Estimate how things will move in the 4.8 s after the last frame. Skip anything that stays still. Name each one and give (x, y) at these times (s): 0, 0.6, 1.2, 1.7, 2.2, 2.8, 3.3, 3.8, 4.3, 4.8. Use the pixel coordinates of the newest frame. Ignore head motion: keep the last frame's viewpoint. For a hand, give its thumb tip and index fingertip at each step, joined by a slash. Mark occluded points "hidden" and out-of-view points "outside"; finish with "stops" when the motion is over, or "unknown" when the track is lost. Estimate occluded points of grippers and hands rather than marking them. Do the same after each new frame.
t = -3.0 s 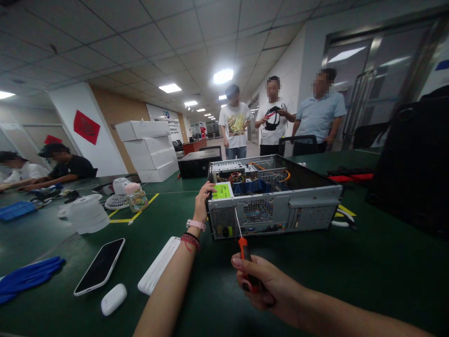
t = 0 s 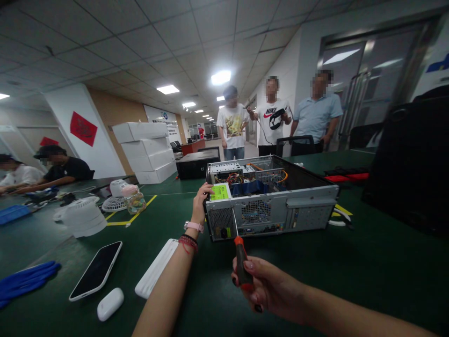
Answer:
right hand: (243, 262)/(237, 267) (242, 260)/(234, 262) (247, 265)/(228, 265) (243, 262)/(235, 265) (241, 261)/(233, 273) (243, 269)/(226, 268) (239, 273)/(228, 267) (235, 274)/(236, 275) (241, 268)/(231, 265) (245, 257)/(236, 257)

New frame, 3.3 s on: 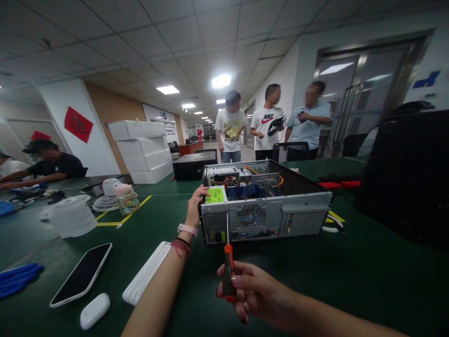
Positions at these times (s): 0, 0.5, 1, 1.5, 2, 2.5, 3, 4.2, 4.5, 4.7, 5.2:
orange and black screwdriver: (229, 257) (232, 259) (233, 258) (237, 254) (239, 256) (240, 256) (240, 257) (233, 257) (232, 258) (237, 256) (237, 258)
right hand: (232, 280)/(220, 273) (228, 280)/(228, 281) (234, 274)/(224, 271) (238, 263)/(229, 262) (234, 268)/(235, 274) (237, 266)/(236, 268) (233, 272)/(235, 268) (235, 266)/(229, 269) (235, 266)/(224, 268) (241, 257)/(229, 266) (237, 263)/(239, 275)

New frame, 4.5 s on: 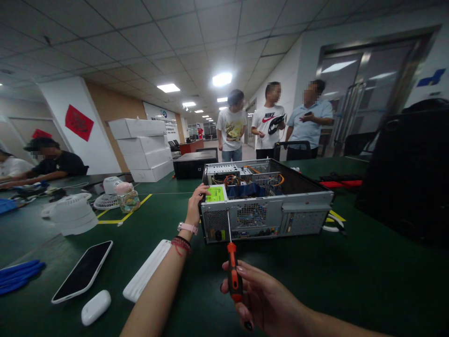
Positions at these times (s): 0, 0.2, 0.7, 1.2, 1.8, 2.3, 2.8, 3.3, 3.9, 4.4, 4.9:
right hand: (235, 265)/(224, 267) (241, 255)/(229, 264) (238, 262)/(239, 273) (238, 261)/(237, 276) (234, 265)/(224, 267) (235, 270)/(235, 278) (232, 270)/(234, 281) (234, 267)/(227, 273) (231, 270)/(229, 276) (230, 273)/(233, 272) (233, 270)/(234, 273)

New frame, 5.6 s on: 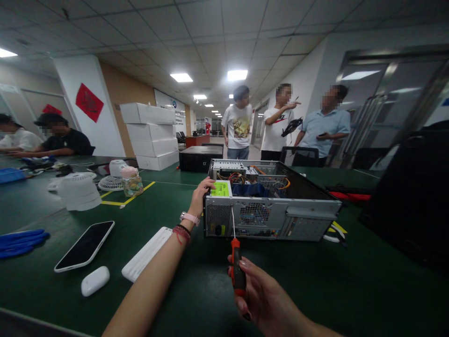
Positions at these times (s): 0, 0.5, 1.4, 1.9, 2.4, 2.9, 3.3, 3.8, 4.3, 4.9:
orange and black screwdriver: (236, 252) (238, 252) (236, 252) (237, 252) (237, 257) (219, 270) (219, 269) (218, 270) (218, 270) (213, 270)
right hand: (239, 258)/(230, 258) (240, 256)/(239, 270) (238, 256)/(231, 266) (238, 257)/(238, 266) (229, 267)/(232, 272) (215, 276)/(217, 280) (216, 275)/(215, 280) (216, 278)/(215, 280) (215, 278)/(215, 280) (209, 280)/(207, 284)

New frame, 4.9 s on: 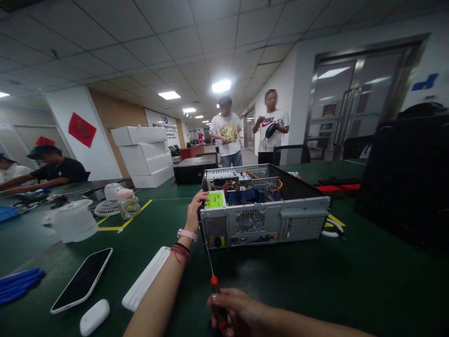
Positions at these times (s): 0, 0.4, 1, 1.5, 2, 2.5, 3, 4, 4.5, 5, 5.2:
right hand: (211, 298)/(211, 303) (217, 310)/(207, 307) (214, 311)/(216, 303) (216, 311)/(213, 306) (225, 309)/(207, 309) (216, 312)/(209, 307) (220, 301)/(211, 304) (216, 294)/(215, 304) (214, 297)/(215, 302) stops

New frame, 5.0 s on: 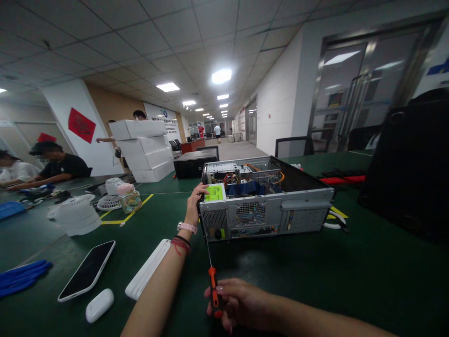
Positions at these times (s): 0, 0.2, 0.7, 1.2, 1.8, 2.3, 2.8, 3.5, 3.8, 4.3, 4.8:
right hand: (218, 289)/(207, 295) (215, 289)/(212, 292) (212, 290)/(216, 289) (222, 294)/(206, 293) (217, 292)/(214, 292) (220, 300)/(210, 294) (220, 308)/(212, 297) (225, 294)/(207, 291) (220, 298)/(209, 290) (216, 295)/(214, 289) (214, 296)/(215, 286)

